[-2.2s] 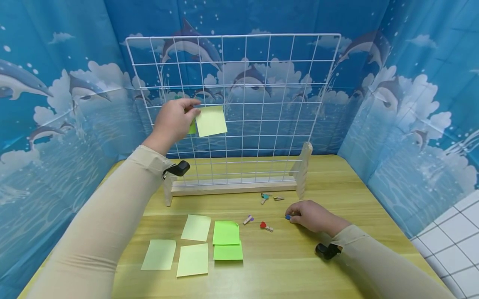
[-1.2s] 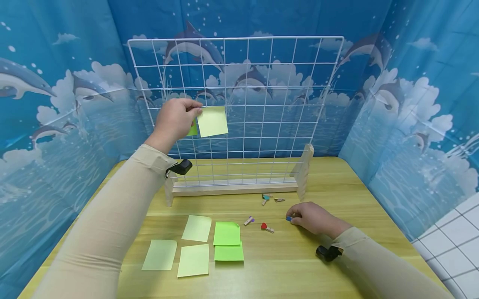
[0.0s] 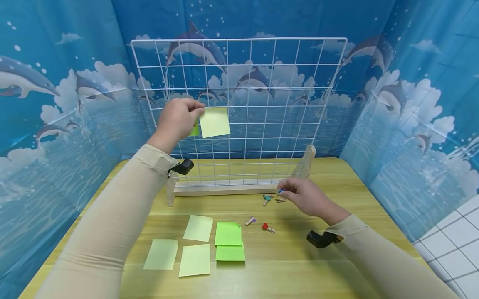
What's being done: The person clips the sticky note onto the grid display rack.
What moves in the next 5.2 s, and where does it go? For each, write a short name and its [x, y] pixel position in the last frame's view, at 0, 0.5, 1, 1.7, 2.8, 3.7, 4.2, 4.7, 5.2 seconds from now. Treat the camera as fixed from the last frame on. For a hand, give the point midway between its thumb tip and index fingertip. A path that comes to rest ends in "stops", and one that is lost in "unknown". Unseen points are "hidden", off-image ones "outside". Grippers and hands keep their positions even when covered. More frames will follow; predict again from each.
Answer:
blue heart wooden clip: [281, 192] [266, 174] [246, 144] [219, 107] [214, 106] stops
right hand: [286, 192] [274, 174] [256, 142] [229, 105] [223, 102] stops

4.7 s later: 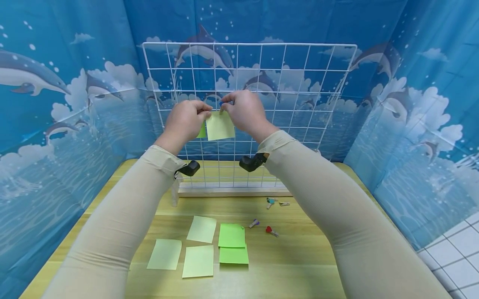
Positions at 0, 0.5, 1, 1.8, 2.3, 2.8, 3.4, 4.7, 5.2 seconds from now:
left hand: [218, 111] [218, 110] [219, 110] [219, 111] [219, 111] [220, 110] [220, 112] [203, 139] [209, 161]
right hand: [230, 103] [229, 103] [230, 104] [231, 103] [233, 105] [242, 118] [256, 133] [293, 160] [294, 170]

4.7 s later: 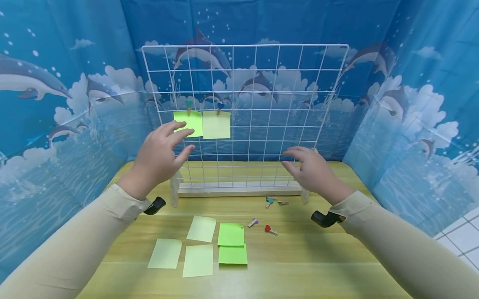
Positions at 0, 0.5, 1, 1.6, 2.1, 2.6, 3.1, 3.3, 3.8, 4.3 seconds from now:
left hand: [201, 139] [207, 161] [207, 173] [209, 180] [210, 187] unknown
right hand: [290, 159] [291, 169] [291, 179] [291, 184] [290, 187] [288, 191] [287, 195] [287, 197] [285, 200] [285, 202]

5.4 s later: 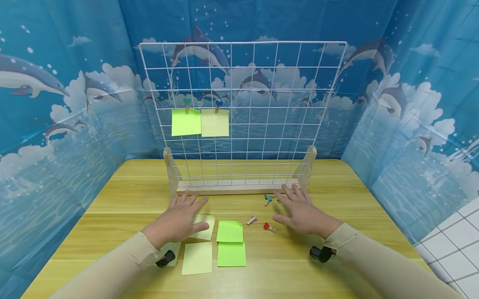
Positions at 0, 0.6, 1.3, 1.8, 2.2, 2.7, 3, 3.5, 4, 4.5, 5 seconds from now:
pale yellow sticky note: [201, 228] [201, 228] [201, 228] [201, 228] [201, 228] [201, 228] [201, 226] [201, 226] [201, 226] [201, 224] [199, 210]
right hand: [282, 203] [280, 203] [279, 206] [275, 209] [273, 217] [274, 224] [274, 226] stops

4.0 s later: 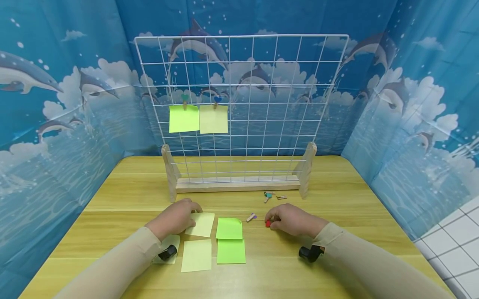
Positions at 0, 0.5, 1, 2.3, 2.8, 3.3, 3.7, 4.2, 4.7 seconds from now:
pale yellow sticky note: [200, 224] [200, 222] [198, 208] [222, 184] [232, 153] [242, 129] [246, 120] stops
left hand: [205, 218] [203, 212] [203, 198] [225, 172] [233, 142] [240, 116] [242, 107] [242, 102] [244, 101]

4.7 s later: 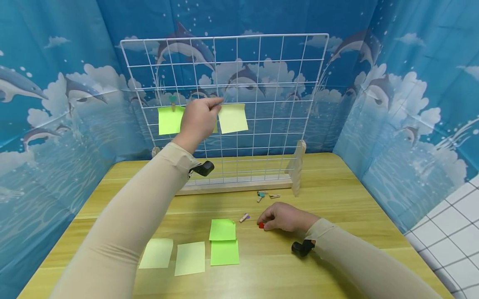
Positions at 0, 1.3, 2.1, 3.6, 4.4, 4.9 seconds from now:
red heart wooden clip: [262, 225] [262, 225] [258, 172] [242, 103] stops
right hand: [268, 227] [269, 227] [266, 172] [250, 101] stops

